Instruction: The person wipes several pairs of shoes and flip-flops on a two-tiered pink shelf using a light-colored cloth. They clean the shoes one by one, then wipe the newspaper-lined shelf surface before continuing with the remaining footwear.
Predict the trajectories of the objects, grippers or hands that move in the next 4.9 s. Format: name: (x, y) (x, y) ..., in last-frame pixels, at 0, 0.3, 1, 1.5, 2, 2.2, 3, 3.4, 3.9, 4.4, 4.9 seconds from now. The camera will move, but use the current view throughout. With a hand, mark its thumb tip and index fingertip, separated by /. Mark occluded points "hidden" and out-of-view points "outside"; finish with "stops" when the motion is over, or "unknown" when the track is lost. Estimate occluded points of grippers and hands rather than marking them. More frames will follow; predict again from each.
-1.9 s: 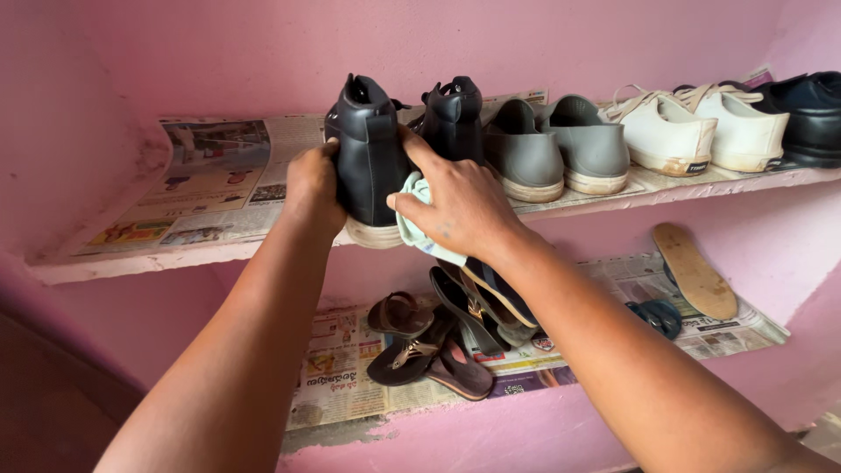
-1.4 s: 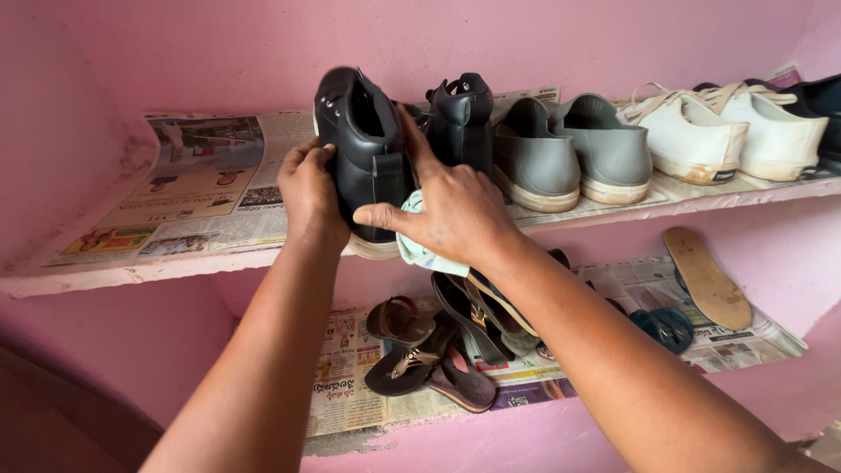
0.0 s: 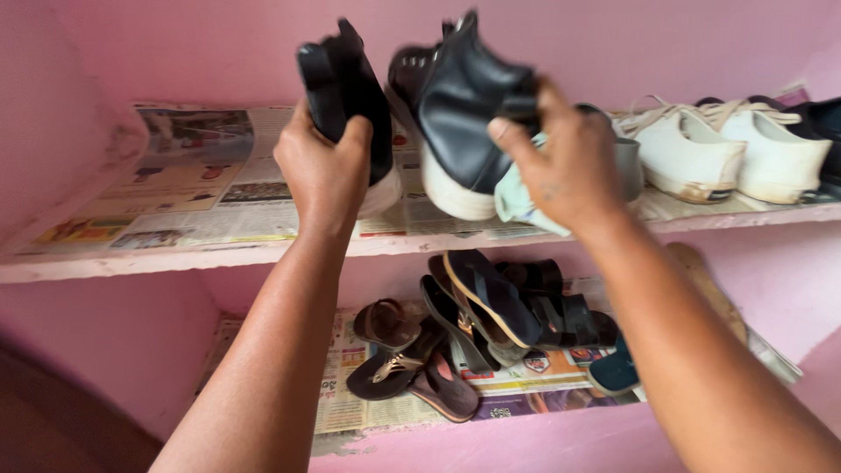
light green cloth: (522, 197) (454, 206) (436, 218) (491, 208) (635, 208) (617, 205) (736, 160) (807, 200) (804, 188) (796, 193) (806, 222)
black high-top shoe: (463, 121) (403, 148) (383, 147) (395, 150) stops
black high-top shoe: (348, 116) (317, 142) (306, 141) (321, 166) stops
gray slip-on shoe: (514, 159) (514, 159) (514, 159) (514, 159) (543, 136) (542, 139) (521, 169) stops
gray slip-on shoe: (618, 158) (618, 158) (618, 158) (618, 158) (610, 138) (611, 137) (603, 159) stops
white lace-up sneaker: (681, 152) (681, 152) (681, 152) (681, 152) (681, 152) (681, 152) (681, 152) (690, 133) (652, 138) (638, 138) (645, 134)
white lace-up sneaker: (773, 152) (773, 152) (773, 152) (773, 152) (773, 152) (773, 152) (773, 152) (763, 139) (764, 132) (757, 130) (796, 133)
left hand: (357, 123)/(345, 112) (325, 148)/(313, 138) (327, 169)/(280, 125) (346, 149)/(213, 89) (579, 195)/(547, 129) (568, 188)/(540, 135) (620, 155)/(631, 59) (758, 176)/(738, 123) (721, 166)/(704, 118) (720, 173)/(708, 127) (754, 194)/(778, 109)
right hand: (493, 116)/(503, 95) (426, 142)/(440, 119) (395, 184)/(428, 183) (465, 166)/(485, 129) (610, 174)/(634, 135) (614, 168)/(637, 134) (746, 124)/(764, 86) (802, 165)/(823, 136) (814, 143)/(837, 124) (814, 147)/(835, 121) (826, 179)/outside

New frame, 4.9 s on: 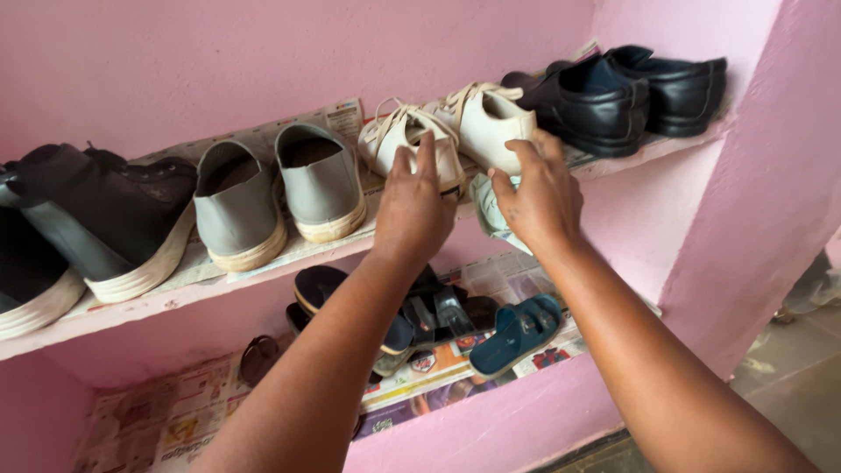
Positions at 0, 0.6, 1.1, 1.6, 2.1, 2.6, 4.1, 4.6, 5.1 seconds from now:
light green cloth: (494, 210) (323, 407) (295, 465) (295, 421) outside outside outside stops
white lace-up sneaker: (410, 147) (450, 172) (450, 172) (450, 172) (450, 172) (450, 172) hidden hidden hidden
white lace-up sneaker: (493, 129) (511, 180) (511, 180) hidden hidden hidden hidden hidden hidden
navy flip-flop with tan sole: (352, 309) (352, 309) (352, 309) (352, 309) (352, 309) (352, 309) (357, 320) (267, 374) (254, 383)
left hand: (444, 196)/(424, 124) (326, 391)/(362, 388) (270, 443)/(279, 448) (273, 387)/(287, 413) outside outside (327, 376)/(311, 347) (278, 375)/(273, 373) (261, 382)/(267, 379)
right hand: (494, 171)/(509, 145) (344, 402)/(347, 400) (309, 440)/(309, 442) (358, 329)/(360, 328) (312, 338)/(317, 340) (292, 336)/(301, 340) (369, 350)/(379, 290) (330, 336)/(343, 312) (349, 364)/(359, 315)

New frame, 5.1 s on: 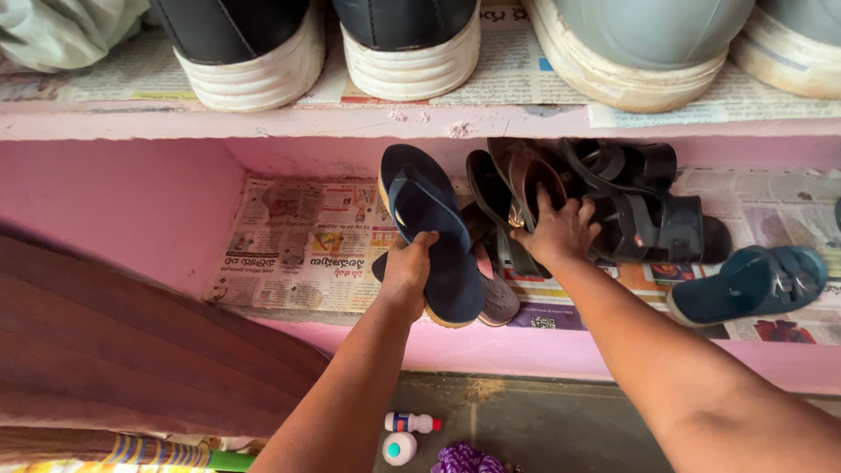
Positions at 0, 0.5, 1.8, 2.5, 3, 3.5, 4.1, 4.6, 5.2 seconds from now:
navy flip-flop with tan sole: (431, 234) (412, 238) (273, 280) (267, 316) stops
dark brown flip-flop: (532, 187) (446, 216) (270, 252) (262, 278) stops
black sandal with gold strap: (417, 259) (417, 259) (417, 259) (429, 262) (434, 264) (450, 270) (343, 239) (264, 239) (241, 257)
black sandal with gold strap: (497, 208) (497, 208) (497, 208) (510, 201) (506, 207) (464, 214) (420, 210) (319, 211) (327, 227)
small brown sandal: (419, 204) (419, 204) (419, 204) (426, 210) (416, 220) (425, 220) (311, 181) (229, 193) (236, 204)
brown flip-flop with pink strap: (494, 292) (494, 292) (494, 292) (494, 292) (494, 292) (494, 292) (494, 292) (494, 292) (438, 251)
left hand: (434, 233)/(431, 228) (417, 240)/(409, 229) (249, 282)/(227, 305) (427, 262)/(388, 218) (424, 298)/(392, 266) (429, 229)/(429, 256) (324, 214)/(317, 204) (238, 231)/(218, 233) (261, 223)/(236, 191)
right hand: (513, 238)/(543, 184) (431, 232)/(472, 214) (497, 237)/(498, 237) (512, 231)/(529, 223) (506, 216)/(520, 211) (470, 222)/(482, 221) (406, 189)/(412, 191) (303, 252)/(311, 205) (440, 259)/(463, 210)

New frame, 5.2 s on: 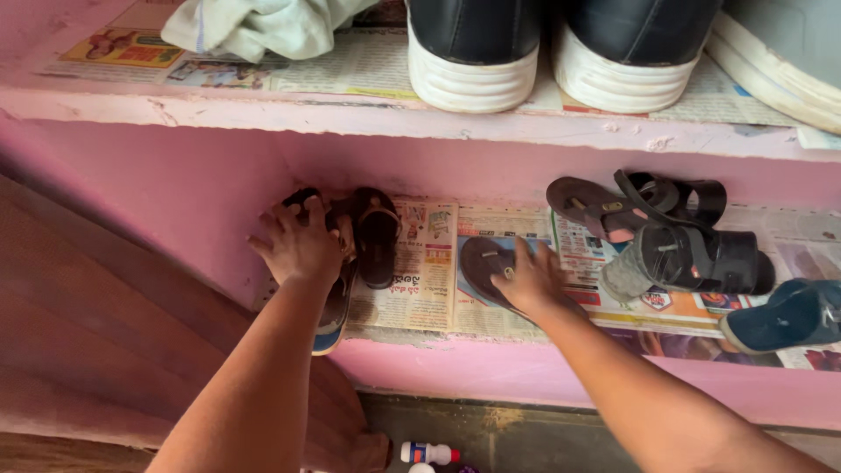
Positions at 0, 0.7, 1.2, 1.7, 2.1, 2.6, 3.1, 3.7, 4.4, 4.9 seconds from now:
small brown sandal: (305, 210) (277, 234) (277, 234) (277, 234) (277, 234) (277, 234) (277, 234) hidden hidden hidden
brown flip-flop with pink strap: (497, 273) (395, 196) (347, 210) (360, 214) (360, 214) (360, 214) (360, 214) hidden hidden hidden
pair of black strap sandals: (690, 236) (690, 236) (690, 236) (690, 236) (668, 242) (648, 244) (637, 239) (393, 210) (318, 204) (338, 226)
left hand: (335, 231)/(312, 197) (279, 263)/(264, 244) (306, 277)/(296, 231) (453, 262)/(447, 210) (575, 281)/(573, 224) (578, 275)/(572, 219) (554, 271)/(541, 212) (334, 168)/(298, 135) (357, 233)/(331, 180) (533, 247)/(541, 201)
right hand: (495, 281)/(520, 235) (395, 239)/(416, 219) (331, 263)/(335, 226) (574, 231)/(573, 219) (700, 264)/(732, 245) (664, 232)/(658, 228) (667, 224)/(668, 223) (401, 151)/(407, 149) (390, 187)/(386, 188) (703, 294)/(771, 313)

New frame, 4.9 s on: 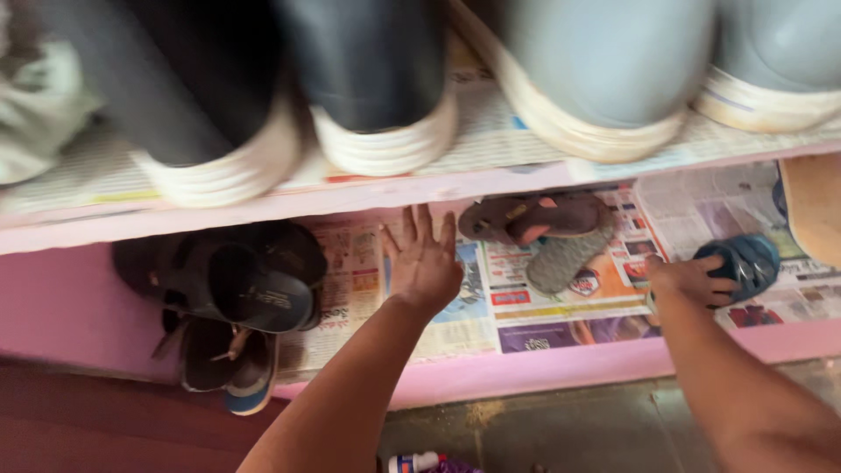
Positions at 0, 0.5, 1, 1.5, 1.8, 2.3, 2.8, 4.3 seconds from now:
brown flip-flop with pink strap: (532, 218) (532, 218) (532, 218) (551, 223) (541, 236) (495, 254) (490, 278) (221, 285)
teal slide sandal: (725, 271) (749, 244) (597, 220) (516, 255) (494, 260) (460, 276) (439, 285) (180, 333)
blue slide with gray sole: (568, 256) (568, 256) (568, 256) (568, 256) (568, 256) (568, 256) (577, 237) (233, 215)
left hand: (448, 262)/(448, 210) (541, 271)/(517, 239) (565, 215)/(548, 220) (506, 250)/(496, 247) (483, 242)/(461, 255) (485, 265)/(466, 264) (477, 295)/(442, 280) (196, 292)/(74, 319)
right hand: (649, 259)/(719, 265) (707, 252)/(753, 237) (586, 253)/(592, 227) (575, 224)/(578, 207) (572, 246)/(567, 248) (561, 262)/(555, 278) (552, 252)/(571, 258) (235, 268)/(202, 217)

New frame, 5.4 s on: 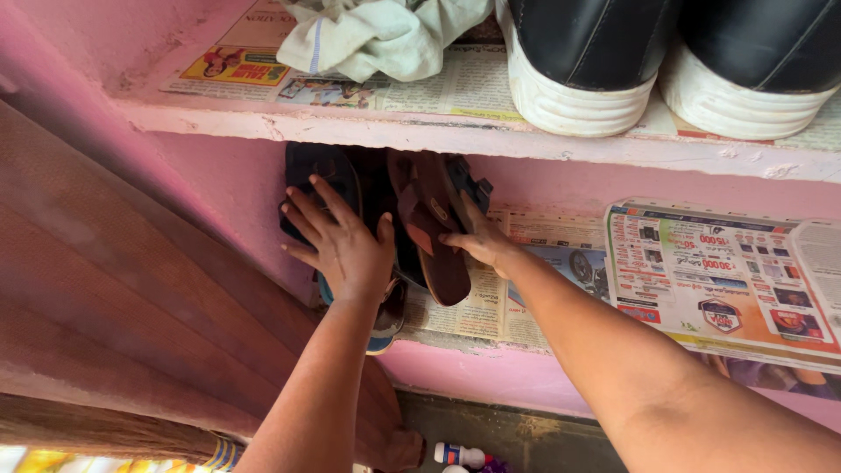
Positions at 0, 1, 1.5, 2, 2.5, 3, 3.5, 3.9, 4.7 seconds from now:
light green cloth: (381, 37) (381, 37) (381, 37) (381, 37) (381, 37) (381, 37) (381, 37) (381, 37) outside
brown flip-flop with pink strap: (431, 226) (452, 250) stops
blue slide with gray sole: (465, 191) (477, 212) stops
navy flip-flop with tan sole: outside outside outside outside outside (538, 212) (396, 196) (405, 187) (404, 202)
left hand: (388, 218)/(311, 177) (748, 325)/(770, 258) outside outside outside (535, 232)/(498, 183) (403, 235)/(374, 189) (416, 204)/(404, 182) (365, 47)/outside
right hand: (436, 240)/(466, 191) (730, 297)/(735, 290) outside outside outside (559, 228)/(532, 199) (408, 221)/(397, 163) (421, 221)/(403, 179) (399, 72)/(372, 24)

